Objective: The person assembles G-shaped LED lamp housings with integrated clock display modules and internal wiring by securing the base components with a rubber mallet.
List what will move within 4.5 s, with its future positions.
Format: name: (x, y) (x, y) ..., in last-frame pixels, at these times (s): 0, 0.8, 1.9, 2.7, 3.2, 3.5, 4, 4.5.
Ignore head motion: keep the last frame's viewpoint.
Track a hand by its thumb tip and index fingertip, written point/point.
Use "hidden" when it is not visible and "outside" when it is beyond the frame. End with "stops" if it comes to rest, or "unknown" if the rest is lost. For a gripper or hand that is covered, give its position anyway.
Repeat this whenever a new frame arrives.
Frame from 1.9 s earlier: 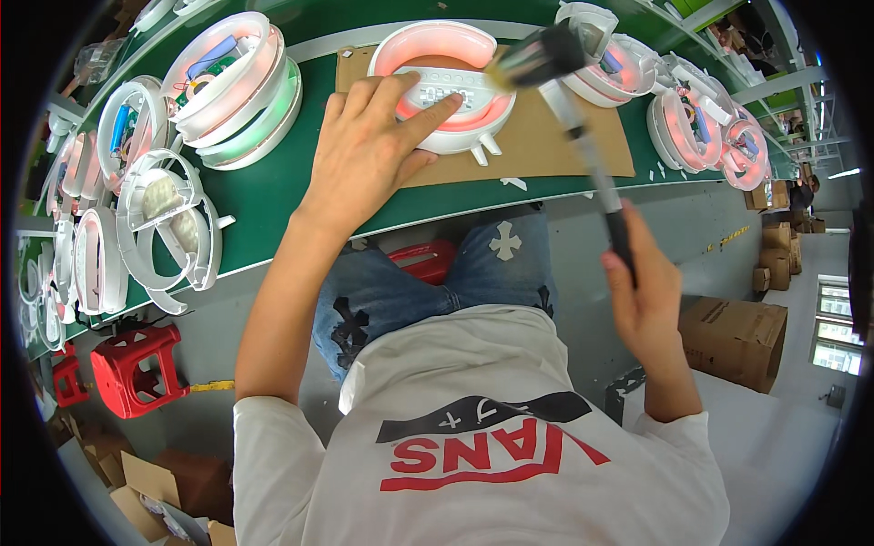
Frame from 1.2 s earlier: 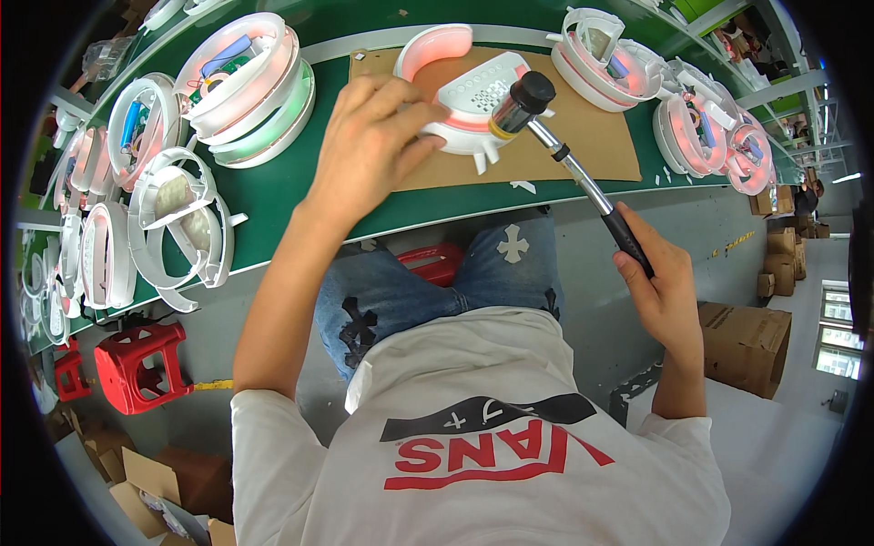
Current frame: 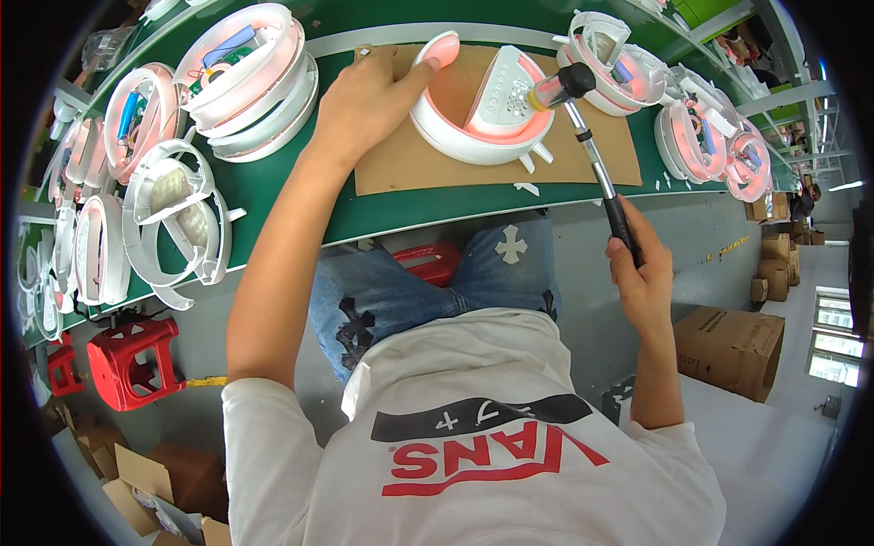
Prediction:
black and yellow rubber mallet: (590, 147) (536, 69) stops
assembled G-shaped clock lamp: (478, 101) (433, 159) (450, 139) (439, 135) (446, 136) (442, 136) (448, 135) (451, 138)
left hand: (427, 66)/(399, 62) (387, 182)/(359, 97) (450, 235)/(416, 122) (457, 194)/(411, 115) (465, 188)/(425, 100) (463, 196)/(445, 114) (466, 190)/(425, 116) (481, 202)/(433, 113)
right hand: (618, 241)/(619, 201) (571, 140)/(578, 85) (480, 249)/(489, 93) (453, 213)/(470, 75) (457, 202)/(466, 81) (461, 200)/(477, 106) (463, 212)/(485, 110) (455, 214)/(478, 87)

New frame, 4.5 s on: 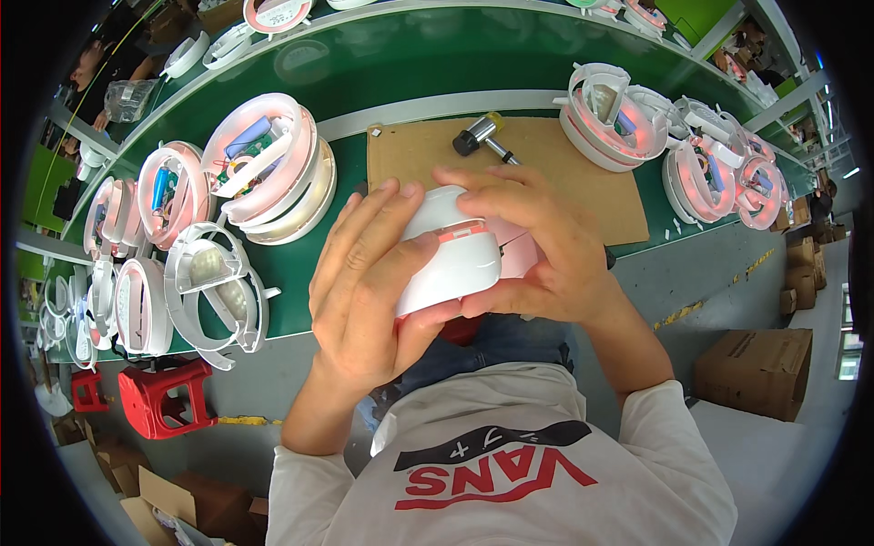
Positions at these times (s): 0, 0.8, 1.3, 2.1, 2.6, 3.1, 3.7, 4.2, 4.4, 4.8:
black and yellow rubber mallet: (509, 158) (509, 158) (509, 158) (509, 158) (535, 182) (568, 234) (539, 267) (581, 230) (567, 218) (553, 216)
assembled G-shaped clock lamp: (448, 254) (447, 259) (458, 241) (422, 237) (411, 223) (414, 223) (415, 225) (443, 221) (434, 222) (428, 219)
left hand: (475, 309)/(430, 232) (457, 294)/(426, 237) (460, 278)/(448, 225) (470, 184)/(472, 154) (431, 171)/(453, 161) (425, 168)/(446, 163) (434, 173)/(453, 167) (450, 230)/(424, 178) (506, 263)/(463, 226) (498, 260)/(464, 253)
right hand: (457, 314)/(468, 205) (456, 307)/(462, 213) (472, 292)/(464, 173) (490, 198)/(488, 191) (545, 210)/(560, 195) (623, 284)/(609, 263) (600, 319)/(592, 284) (614, 292)/(599, 268) (594, 277)/(582, 253) (574, 273)/(562, 247)

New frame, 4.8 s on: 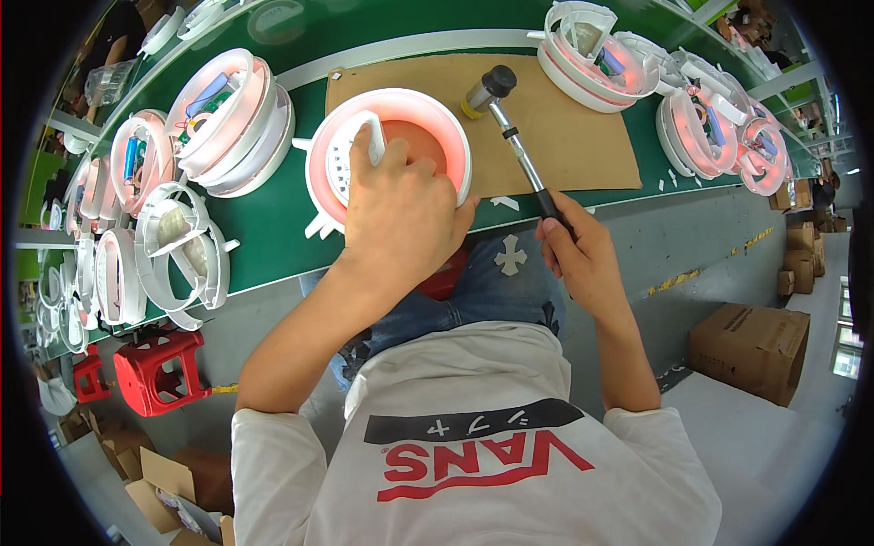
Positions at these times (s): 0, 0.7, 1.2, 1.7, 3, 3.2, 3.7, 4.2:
black and yellow rubber mallet: (518, 147) (552, 142) (537, 165) (537, 129) (545, 160) (599, 155) (552, 113) (528, 122)
assembled G-shaped clock lamp: (388, 161) (409, 149) (388, 103) (396, 109) (419, 122) (422, 116) (411, 113) (388, 106)
left hand: (465, 203)/(428, 196) (328, 176)/(364, 135) (362, 171)/(375, 129) (397, 169)/(395, 132) (403, 187)/(401, 134) (411, 181)/(404, 128) (407, 164)/(402, 113) (275, 34)/(328, 42)
right hand: (552, 219)/(539, 191) (581, 216)/(571, 187) (606, 246)/(592, 199) (597, 244)/(600, 186) (615, 270)/(612, 211) (603, 285)/(611, 226) (591, 198)/(591, 152) (527, 155)/(529, 93)

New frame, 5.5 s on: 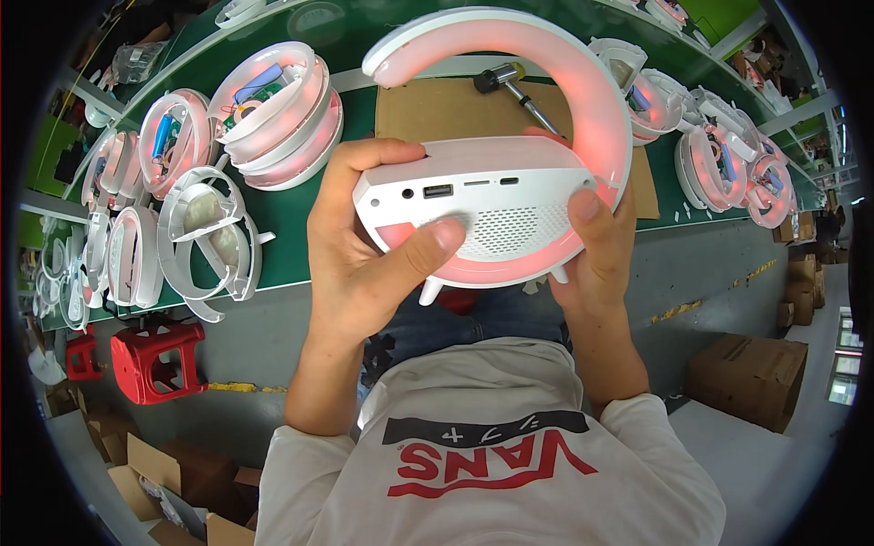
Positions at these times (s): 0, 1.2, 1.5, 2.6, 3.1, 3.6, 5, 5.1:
assembled G-shaped clock lamp: (494, 171) (477, 163) (465, 95) (269, 10) stops
open G-shaped lamp housing with battery: (268, 93) (268, 93) (268, 93) (268, 93) (268, 93) (266, 100) (528, 173) (528, 167)
white G-shaped cover with clock display: (205, 225) (205, 225) (205, 225) (205, 225) (205, 225) (218, 220) (389, 141) (388, 138)
left hand: (461, 221)/(413, 146) (398, 210)/(374, 129) (410, 104)/(370, 76) (441, 158)/(443, 140) (234, 221)/(217, 203) (181, 272)/(185, 277) (327, 98)/(323, 89) (327, 94)/(321, 85)
right hand: (574, 189)/(580, 110) (528, 219)/(581, 105) (526, 96)/(526, 59) (558, 38)/(551, 7) (472, 66)/(460, 45) (316, 71)/(335, 71) (577, 176)/(579, 143) (576, 172)/(579, 137)

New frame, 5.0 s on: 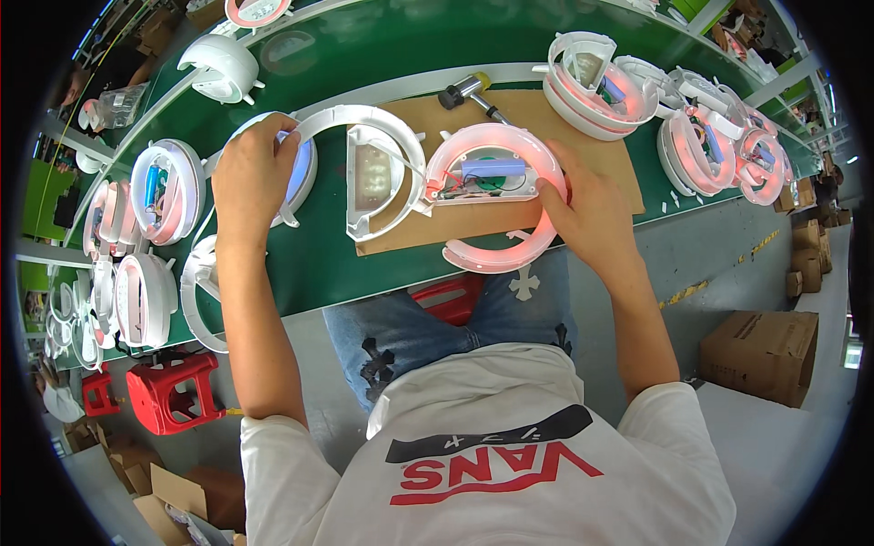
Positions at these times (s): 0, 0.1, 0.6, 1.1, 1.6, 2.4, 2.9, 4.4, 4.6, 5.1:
open G-shaped lamp housing with battery: (494, 188) (492, 183) (487, 179) (478, 175) (481, 183) (479, 181) (475, 179) (491, 181) stops
left hand: (298, 136)/(294, 127) (297, 132)/(290, 123) (393, 175)/(396, 156) (442, 259)/(444, 227) (453, 234)/(448, 197) (443, 222)/(444, 198) (446, 217)/(444, 199) stops
right hand: (550, 181)/(550, 146) (549, 178)/(549, 141) (504, 192)/(493, 173) (488, 201)/(464, 189) (476, 212)/(474, 199) (477, 210)/(466, 192) (481, 200)/(462, 184) (475, 222)/(474, 203) (463, 226)/(469, 209) (479, 217)/(479, 200)

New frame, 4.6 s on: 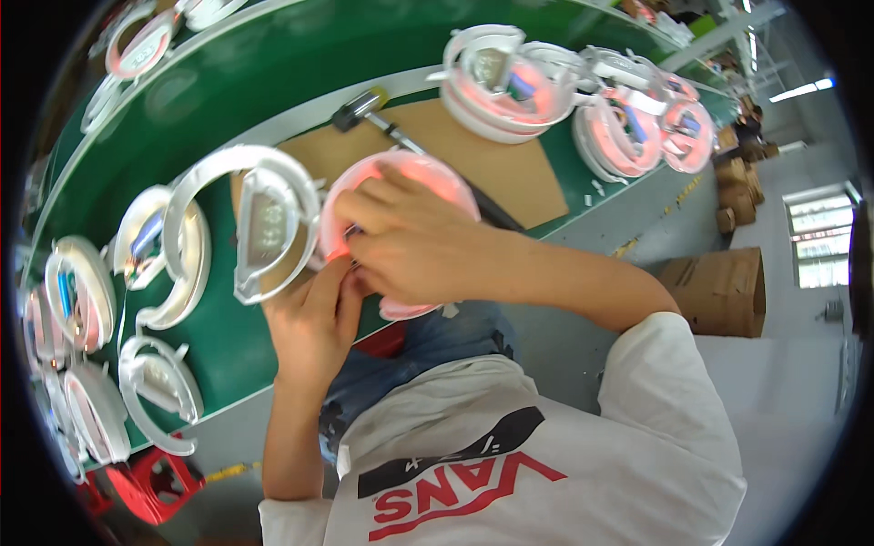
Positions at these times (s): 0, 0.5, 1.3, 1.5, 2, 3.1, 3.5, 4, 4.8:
open G-shaped lamp housing with battery: (399, 225) (398, 224) (395, 225) (399, 223) (401, 224) (393, 230) (396, 228) (392, 229) (333, 251)
white G-shaped cover with clock display: (257, 221) (257, 221) (257, 221) (257, 221) (257, 221) (257, 221) (257, 221) (256, 208) (451, 242)
left hand: (349, 270)/(350, 254) (353, 266)/(351, 249) (362, 264)/(362, 236) (374, 258)/(381, 226) (388, 254)/(395, 225) (295, 305)/(289, 299) (283, 292)/(279, 286) (269, 246)/(257, 247) (391, 321)/(397, 284)
right hand: (375, 274)/(378, 253) (389, 265)/(386, 245) (419, 223)/(401, 213) (414, 237)/(401, 218) (445, 233)/(425, 211) (444, 228)/(448, 213) (443, 241)/(442, 222) (449, 238)/(418, 213) (580, 70)/(461, 81)

